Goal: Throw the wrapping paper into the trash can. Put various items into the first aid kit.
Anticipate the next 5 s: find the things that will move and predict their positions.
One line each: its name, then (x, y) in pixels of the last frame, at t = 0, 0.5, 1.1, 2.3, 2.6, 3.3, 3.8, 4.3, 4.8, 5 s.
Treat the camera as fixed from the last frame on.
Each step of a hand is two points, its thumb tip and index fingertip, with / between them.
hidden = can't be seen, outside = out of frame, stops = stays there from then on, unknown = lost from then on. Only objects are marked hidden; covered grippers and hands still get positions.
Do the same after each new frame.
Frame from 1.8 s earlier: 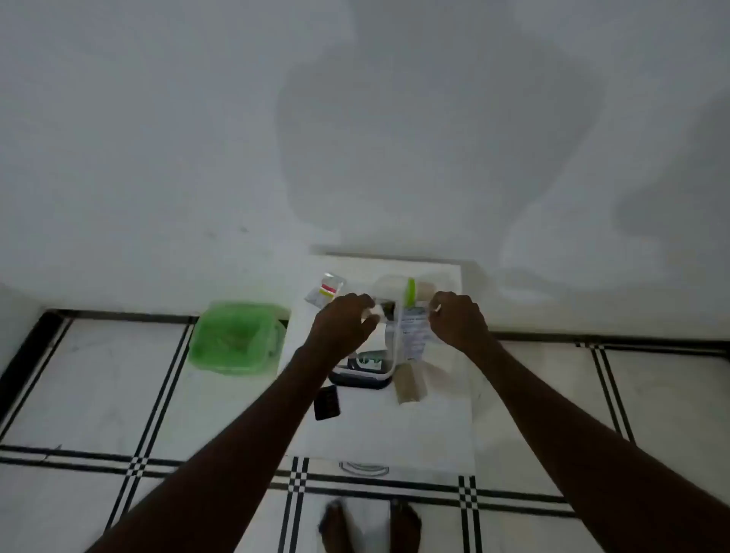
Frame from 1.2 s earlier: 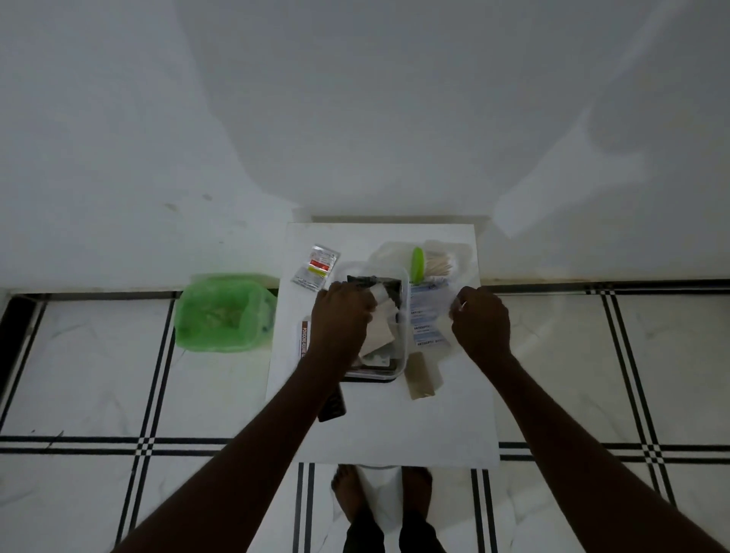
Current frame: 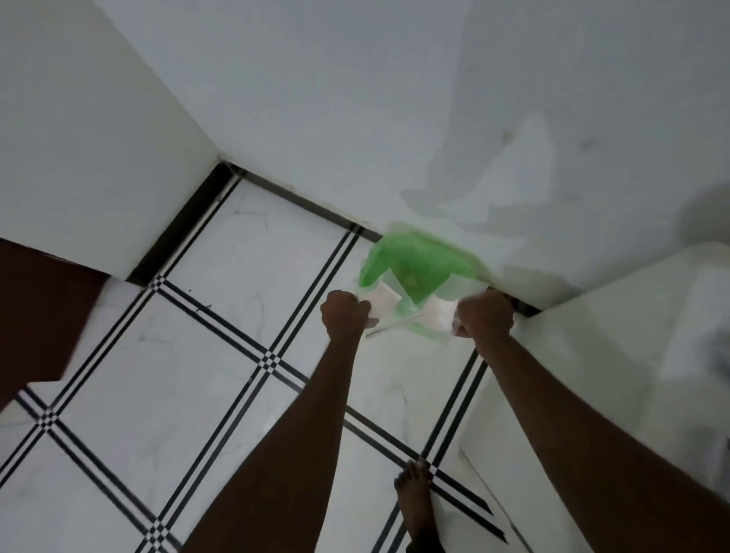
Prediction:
white wrapping paper: (382, 300) (399, 280) stops
left hand: (369, 304)/(365, 306) (383, 299)/(387, 298) outside outside outside outside outside outside outside outside
right hand: (460, 317)/(461, 315) (444, 298)/(438, 299) outside outside outside outside outside outside outside outside

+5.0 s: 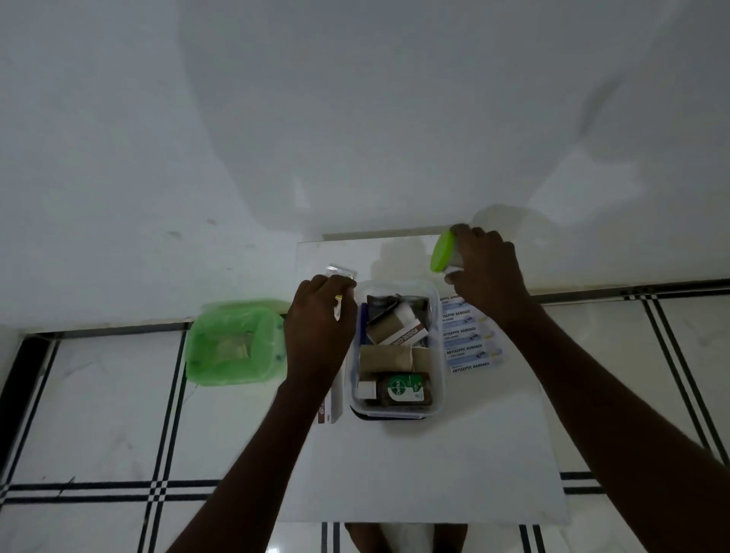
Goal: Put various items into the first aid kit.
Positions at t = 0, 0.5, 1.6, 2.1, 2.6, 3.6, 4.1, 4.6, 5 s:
cotton swab jar with green lid: (451, 251) (370, 328) hidden (373, 330) (366, 329) (366, 332) (368, 336) (357, 340) (334, 340)
long white and brown ointment box: (327, 407) (322, 385) (411, 333) (415, 317) (420, 335) (418, 333) stops
strip of antiseptic bandages: (469, 334) (469, 334) (469, 334) (469, 334) (469, 334) (469, 334) (469, 334) (469, 334) (454, 324)
left hand: (346, 291)/(352, 289) (309, 354)/(313, 344) (406, 324)/(396, 298) (371, 340)/(370, 298) (356, 339)/(358, 298) (372, 333)/(365, 299) (372, 335)/(364, 301) (372, 330)/(352, 284) (323, 306)/(316, 295)
right hand: (451, 279)/(458, 238) (371, 352)/(366, 302) (422, 308)/(417, 321) (405, 321)/(423, 309) (410, 322)/(429, 285) (409, 358)/(421, 314) (412, 361)/(419, 317) (442, 334)/(441, 319) (445, 334)/(484, 313)

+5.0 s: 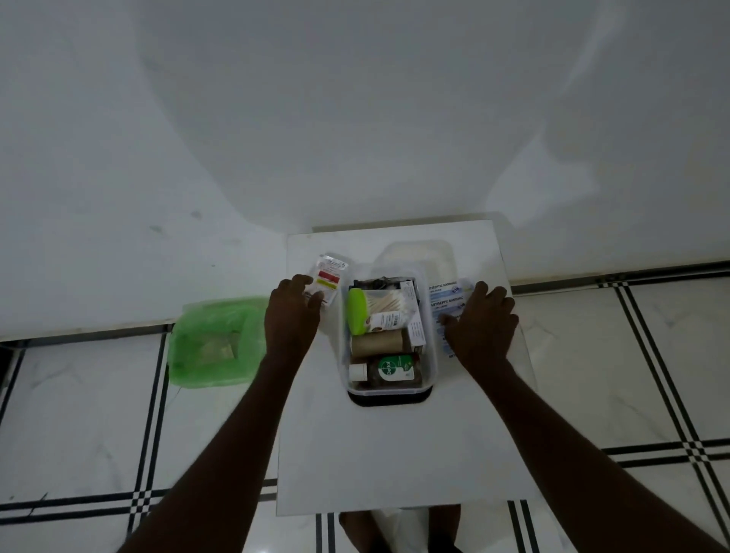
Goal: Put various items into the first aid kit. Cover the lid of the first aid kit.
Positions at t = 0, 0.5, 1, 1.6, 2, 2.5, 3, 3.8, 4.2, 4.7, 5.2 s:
silver foil medicine packet: (326, 279) (329, 277) (402, 344) hidden hidden hidden hidden hidden hidden hidden hidden
strip of antiseptic bandages: (449, 310) (456, 308) (455, 279) (379, 331) (377, 338) (382, 336) (382, 336) hidden hidden hidden hidden
black first aid kit lid: (390, 400) (390, 400) (390, 400) (390, 400) (390, 400) (390, 400) (391, 399) (391, 313) (378, 322) (378, 324) (382, 320)
clear plastic first aid box: (387, 332) (387, 332) (387, 332) (387, 332) (387, 332) (387, 332) (380, 330) (354, 342) hidden hidden hidden
left hand: (319, 296)/(310, 285) (322, 284)/(315, 281) (394, 348)/(375, 332) (368, 329)/(351, 303) (361, 321)/(337, 268) (348, 311)/(340, 297) (337, 333)/(338, 329) (324, 319)/(335, 324) (348, 313)/(335, 301) (354, 309)/(340, 289) (356, 306)/(338, 286)
right hand: (440, 321)/(478, 298) (464, 302)/(477, 294) (466, 262)/(472, 258) (384, 312)/(406, 293) (387, 310)/(416, 282) (450, 295)/(451, 297) (436, 359)/(442, 361) (364, 342)/(371, 315) (371, 338)/(374, 331) (417, 291)/(425, 295) (419, 287)/(426, 296)

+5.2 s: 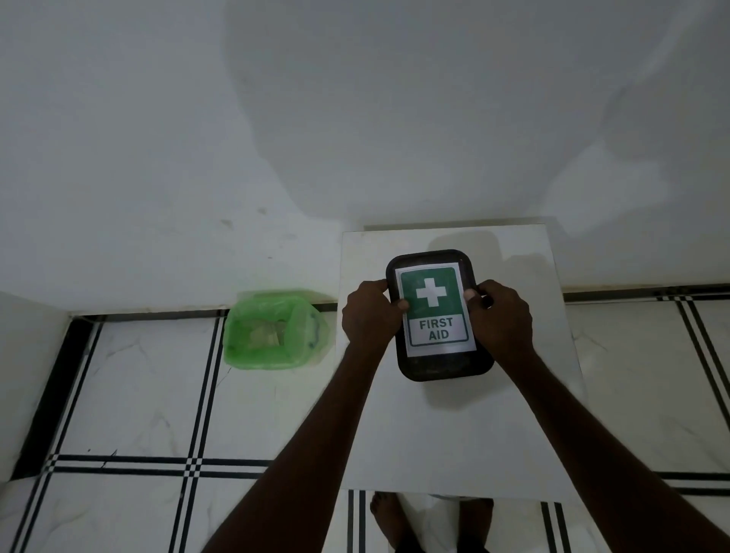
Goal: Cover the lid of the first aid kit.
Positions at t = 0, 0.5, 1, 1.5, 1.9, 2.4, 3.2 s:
left hand: (409, 302)/(391, 282) (408, 302)/(392, 284) (412, 270)/(394, 280) (401, 268)/(396, 269) (390, 264)/(390, 265) (400, 295)/(382, 269) (395, 296)/(398, 297)

